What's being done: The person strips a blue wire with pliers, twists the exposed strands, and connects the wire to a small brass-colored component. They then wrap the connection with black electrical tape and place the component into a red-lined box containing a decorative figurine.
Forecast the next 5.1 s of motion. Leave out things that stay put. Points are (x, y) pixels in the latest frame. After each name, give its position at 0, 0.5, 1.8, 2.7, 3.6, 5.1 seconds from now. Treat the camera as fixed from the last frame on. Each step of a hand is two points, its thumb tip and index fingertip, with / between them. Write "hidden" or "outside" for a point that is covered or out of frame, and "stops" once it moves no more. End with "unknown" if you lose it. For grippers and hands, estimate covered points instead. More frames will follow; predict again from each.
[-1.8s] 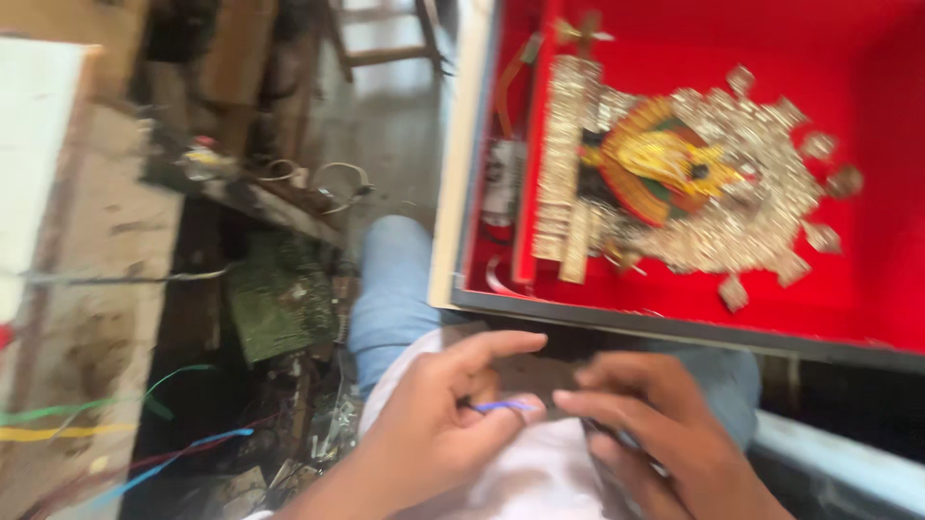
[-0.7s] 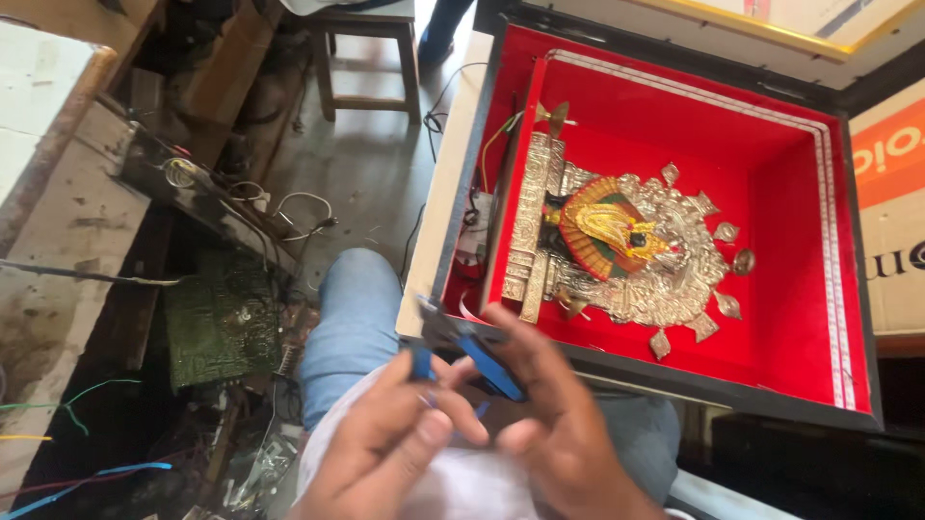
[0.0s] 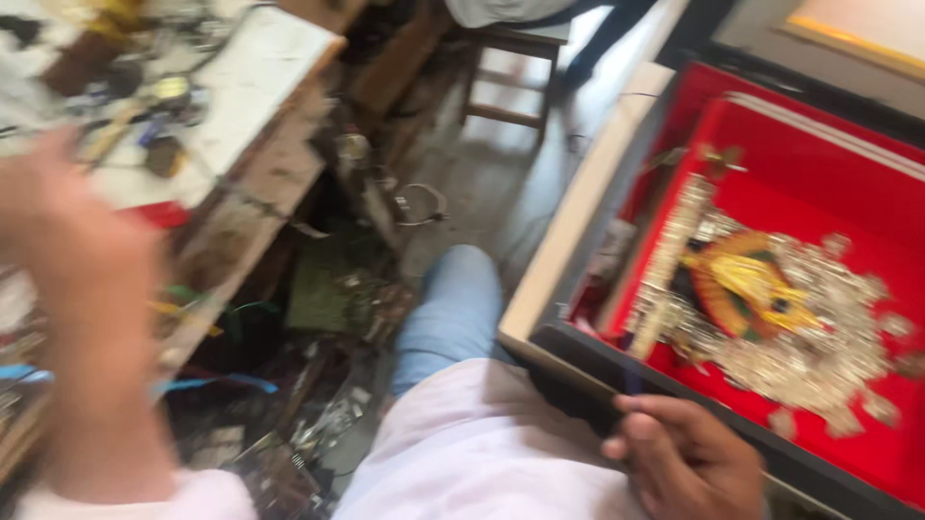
short blue wire: (632, 381) (577, 379) (487, 338) (524, 388) (571, 399) (532, 342)
small brass lamp: (696, 351) (696, 351) (677, 334) (723, 384) (674, 417) (769, 329)
right hand: (642, 420)/(630, 406) (596, 428)/(586, 412) (664, 359)/(686, 344) (742, 409)/(743, 361) (708, 444)/(696, 402) (805, 350)/(788, 310)

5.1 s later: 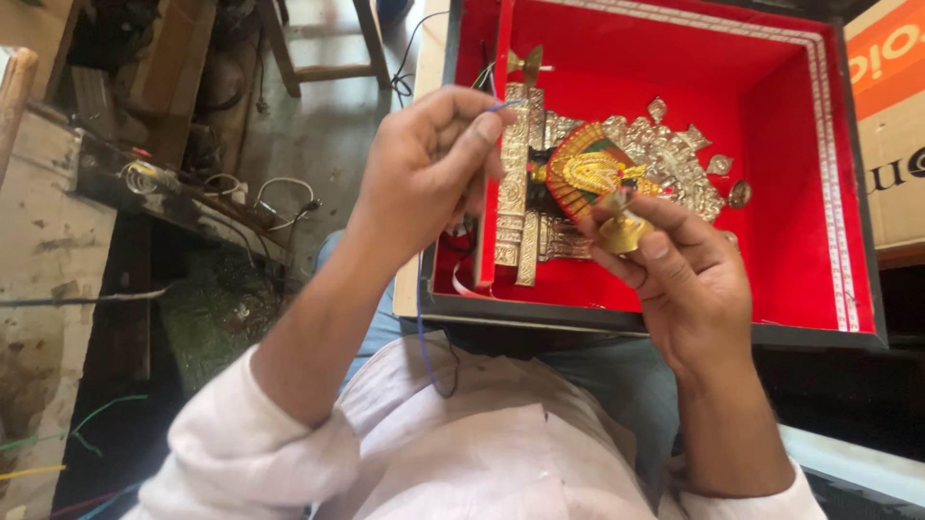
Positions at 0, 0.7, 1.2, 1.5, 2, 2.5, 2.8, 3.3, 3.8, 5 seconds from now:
short blue wire: (422, 329) (467, 377) (509, 405) (475, 428) (485, 451) (525, 429) (529, 432) (535, 432) (539, 433) (584, 432)
small brass lamp: (623, 227) (624, 263) (535, 451) (530, 470) (542, 473) (543, 482) (544, 484) (549, 485) (551, 485) (562, 423)
left hand: (486, 128)/(503, 120) (576, 226)/(578, 217) (522, 405)/(526, 396) (515, 425)/(519, 422) (526, 443)/(524, 446) (528, 442)/(520, 446) (532, 448)/(524, 452) (537, 449)/(536, 454) (541, 448)/(540, 453) (566, 467)/(577, 437)
right hand: (655, 235)/(633, 202) (643, 296)/(642, 236) (560, 488)/(547, 432) (550, 507)/(546, 465) (584, 500)/(586, 444) (571, 459)/(578, 428) (572, 460)/(574, 430) (586, 474)/(564, 437) (598, 476)/(569, 438) (585, 437)/(603, 419)

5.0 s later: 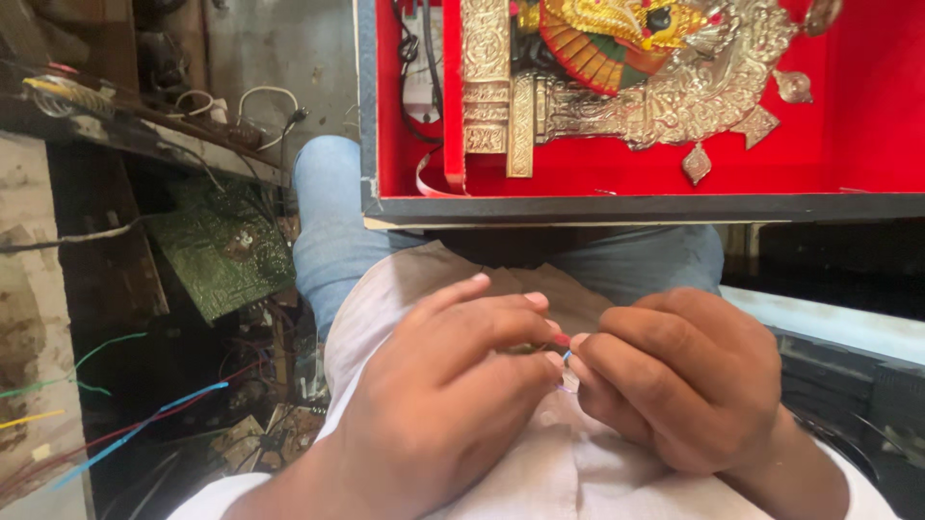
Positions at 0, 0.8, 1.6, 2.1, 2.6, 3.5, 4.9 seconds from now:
short blue wire: (567, 355) (484, 337) (561, 325) (507, 343) (536, 338) (537, 341) (525, 328)
small brass lamp: (538, 347) (533, 302) (554, 311) (518, 297) (514, 297) (503, 297) (489, 283)
left hand: (541, 400)/(552, 366) (530, 347)/(542, 322) (531, 366)/(548, 330) (525, 338)/(533, 313) (532, 338)/(541, 308) (517, 340)/(534, 317) (510, 325)/(522, 303)
right hand: (570, 359)/(592, 338) (589, 307)/(605, 284) (565, 340)/(569, 316) (556, 321)/(593, 309) (555, 325)/(586, 312) (552, 328)/(575, 312) (554, 313)/(575, 287)

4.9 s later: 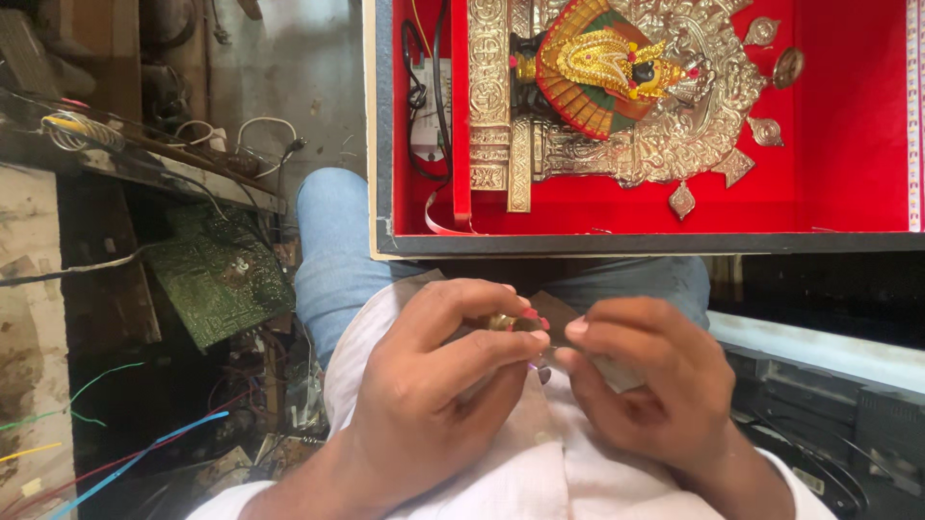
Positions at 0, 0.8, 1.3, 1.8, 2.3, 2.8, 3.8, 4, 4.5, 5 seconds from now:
short blue wire: (541, 364) (541, 368) (544, 368) (545, 380) (541, 356) (538, 338) hidden hidden (534, 360) (511, 373)
small brass lamp: (506, 322) (513, 326) (509, 323) (513, 334) (545, 324) (530, 365) (543, 360) (548, 378) (536, 394) (545, 399)
left hand: (525, 361)/(538, 342) (529, 365)/(544, 339) (525, 360)/(539, 339) (528, 371)/(542, 348) (531, 375)/(546, 349) (524, 346)/(531, 331) (530, 349)/(522, 341) (530, 369)/(532, 362) (524, 371)/(525, 358) (534, 386)/(531, 375)
right hand: (564, 349)/(584, 325) (561, 349)/(582, 337) (571, 348)/(581, 322) (575, 356)/(565, 335) (569, 347)/(562, 339) (560, 335)/(572, 338) (550, 333)/(549, 312) (558, 344)/(562, 329) (547, 378)/(564, 362) (565, 408)/(559, 369)

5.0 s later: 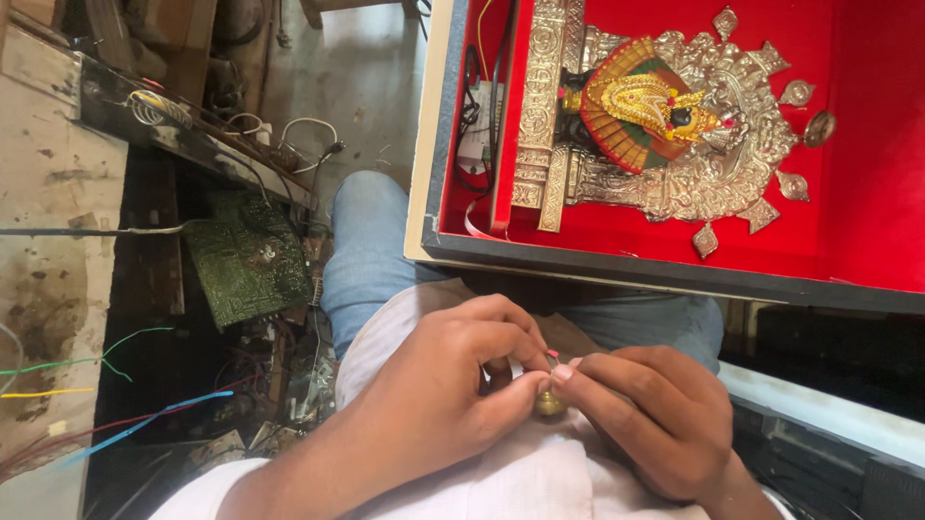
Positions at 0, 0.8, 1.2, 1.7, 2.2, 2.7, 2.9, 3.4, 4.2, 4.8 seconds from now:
short blue wire: (520, 370) (514, 425) (567, 378) (568, 345) (565, 338) (566, 329) (567, 328) (554, 322) (558, 336) (555, 332)
small brass lamp: (549, 397) (579, 375) (568, 326) (564, 297) (568, 294) (559, 280) (562, 286) (553, 283) stops
left hand: (541, 383)/(539, 374) (561, 387)/(577, 381) (559, 375)/(571, 349) (551, 354)/(568, 322) (553, 344)/(567, 310) (551, 338)/(562, 307) (558, 339)/(568, 308) (549, 335)/(557, 303) (546, 341)/(557, 310) (545, 341)/(555, 311)
right hand: (567, 411)/(566, 370) (573, 399)/(600, 385) (576, 370)/(603, 359) (598, 353)/(579, 343) (577, 356)/(596, 334) (585, 335)/(608, 315) (574, 344)/(600, 329) (572, 342)/(595, 321) (566, 347)/(594, 326) (570, 350)/(588, 321)

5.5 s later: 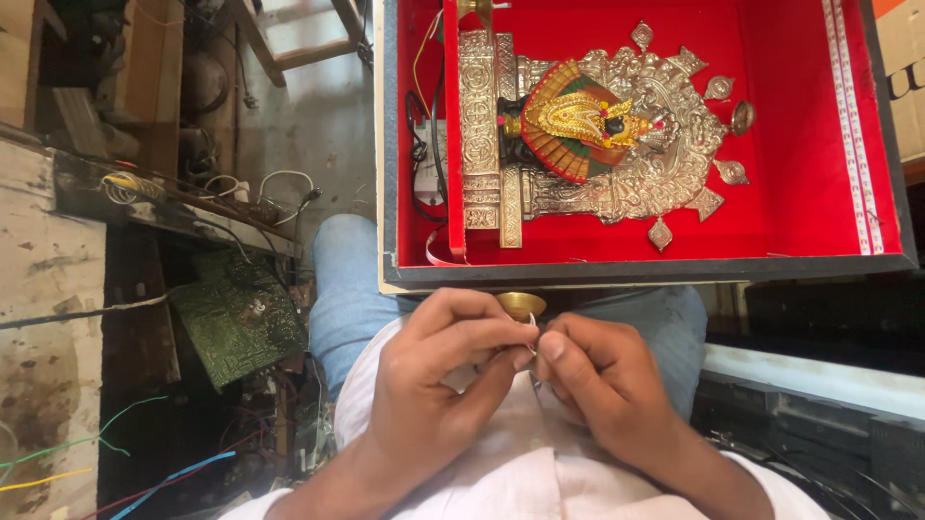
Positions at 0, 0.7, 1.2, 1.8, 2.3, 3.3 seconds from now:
short blue wire: (532, 355) (540, 388) (518, 341) (527, 340) (515, 333) (462, 290)
small brass lamp: (519, 309) (534, 330) (518, 312) (529, 313) (529, 295) (548, 212)
left hand: (516, 356)/(524, 330) (520, 369)/(538, 352) (516, 355)/(522, 326) (516, 343)/(529, 318) (524, 350)/(516, 276) (547, 216)/(561, 182)
right hand: (553, 341)/(547, 373) (555, 337)/(546, 355) (533, 354)/(546, 345) (538, 350)/(549, 343) (543, 326)/(554, 329) (646, 190)/(656, 186)

